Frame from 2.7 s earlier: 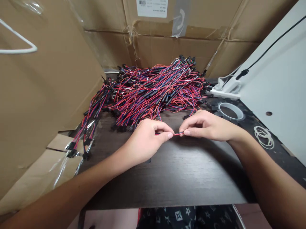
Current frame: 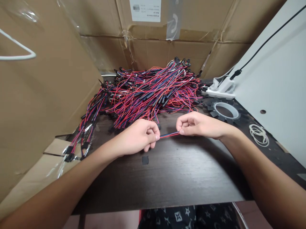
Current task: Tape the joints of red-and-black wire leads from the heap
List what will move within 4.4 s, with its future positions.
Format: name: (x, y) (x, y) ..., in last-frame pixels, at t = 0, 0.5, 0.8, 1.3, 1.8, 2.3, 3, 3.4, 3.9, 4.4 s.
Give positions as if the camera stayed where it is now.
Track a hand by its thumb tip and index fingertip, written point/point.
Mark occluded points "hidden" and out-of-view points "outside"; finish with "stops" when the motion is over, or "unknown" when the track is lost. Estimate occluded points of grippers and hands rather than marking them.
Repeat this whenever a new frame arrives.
left hand: (159, 138)/(158, 142) (158, 137)/(162, 141) (164, 134)/(165, 139) (165, 135)/(165, 140) (166, 137)/(168, 143) (164, 137)/(163, 141) (162, 138)/(164, 141) (165, 140)/(165, 142) (166, 139)/(167, 142) (166, 138)/(168, 142)
right hand: (178, 136)/(182, 135) (176, 135)/(176, 136) (179, 136)/(180, 136) (175, 136)/(174, 137) (171, 138)/(170, 141) (174, 135)/(177, 138) (177, 135)/(177, 138) (175, 134)/(177, 138) (172, 137)/(174, 140) (172, 139)/(173, 142)

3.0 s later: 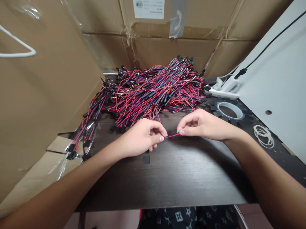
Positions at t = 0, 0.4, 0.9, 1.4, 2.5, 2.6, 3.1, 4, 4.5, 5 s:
red-and-black wire lead: (173, 135) (173, 136) (172, 138) (172, 138) (172, 137) (172, 135) (174, 133) (177, 128) (176, 129) (175, 132)
left hand: (163, 138)/(165, 140) (167, 139)/(167, 141) (167, 138)/(169, 141) (168, 137)/(170, 141) (165, 138)/(164, 143) (165, 137)/(164, 142) (165, 137)/(163, 141) (167, 133)/(164, 135) (163, 133)/(162, 135) (162, 134)/(170, 135)
right hand: (179, 134)/(179, 137) (177, 134)/(178, 137) (174, 137)/(176, 140) (174, 138)/(175, 141) (177, 136)/(180, 139) (178, 135)/(181, 137) (184, 128)/(187, 131) (186, 125)/(189, 127) (186, 128)/(183, 129) (184, 130)/(181, 132)

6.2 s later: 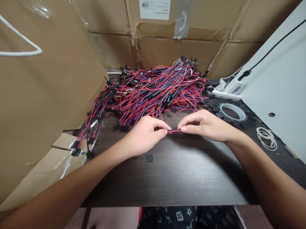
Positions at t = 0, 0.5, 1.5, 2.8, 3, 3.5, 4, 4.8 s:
red-and-black wire lead: (175, 130) (173, 132) (175, 131) (173, 135) (173, 135) (173, 134) (173, 135) (172, 137)
left hand: (167, 132)/(173, 136) (165, 132)/(171, 136) (168, 133)/(168, 136) (167, 136)/(168, 138) (167, 136)/(168, 138) (168, 136)/(168, 139) (166, 136)/(170, 141) (167, 137)/(169, 143)
right hand: (180, 132)/(178, 134) (178, 133)/(175, 136) (181, 132)/(179, 136) (178, 135)/(175, 139) (177, 135)/(176, 138) (177, 135)/(176, 138) (177, 135)/(177, 139) (175, 139)/(174, 144)

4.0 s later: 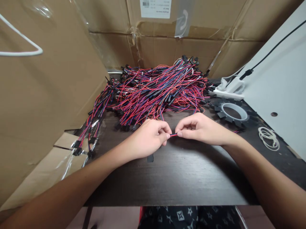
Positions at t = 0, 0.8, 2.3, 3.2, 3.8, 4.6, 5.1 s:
left hand: (167, 136)/(171, 140) (169, 137)/(170, 142) (167, 137)/(169, 141) (168, 137)/(170, 141) (168, 138)/(171, 144) (167, 141)/(169, 145) (166, 141)/(169, 147)
right hand: (178, 135)/(178, 139) (176, 139)/(175, 144) (177, 138)/(176, 143) (177, 139)/(175, 143) (178, 142)/(175, 146) stops

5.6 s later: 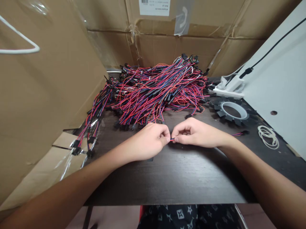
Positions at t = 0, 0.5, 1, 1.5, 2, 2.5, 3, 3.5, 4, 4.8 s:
red-and-black wire lead: (173, 139) (172, 138) (172, 138) (178, 136) (177, 136) (177, 136) (172, 138) stops
right hand: (177, 141)/(175, 146) (177, 140)/(173, 141) (174, 141)/(173, 138) (174, 141)/(173, 138) (175, 142)/(173, 139) (174, 141)/(174, 138) stops

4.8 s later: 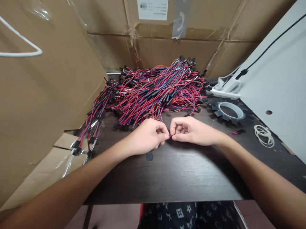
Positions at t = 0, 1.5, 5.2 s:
red-and-black wire lead: (171, 136) (195, 135) (193, 135)

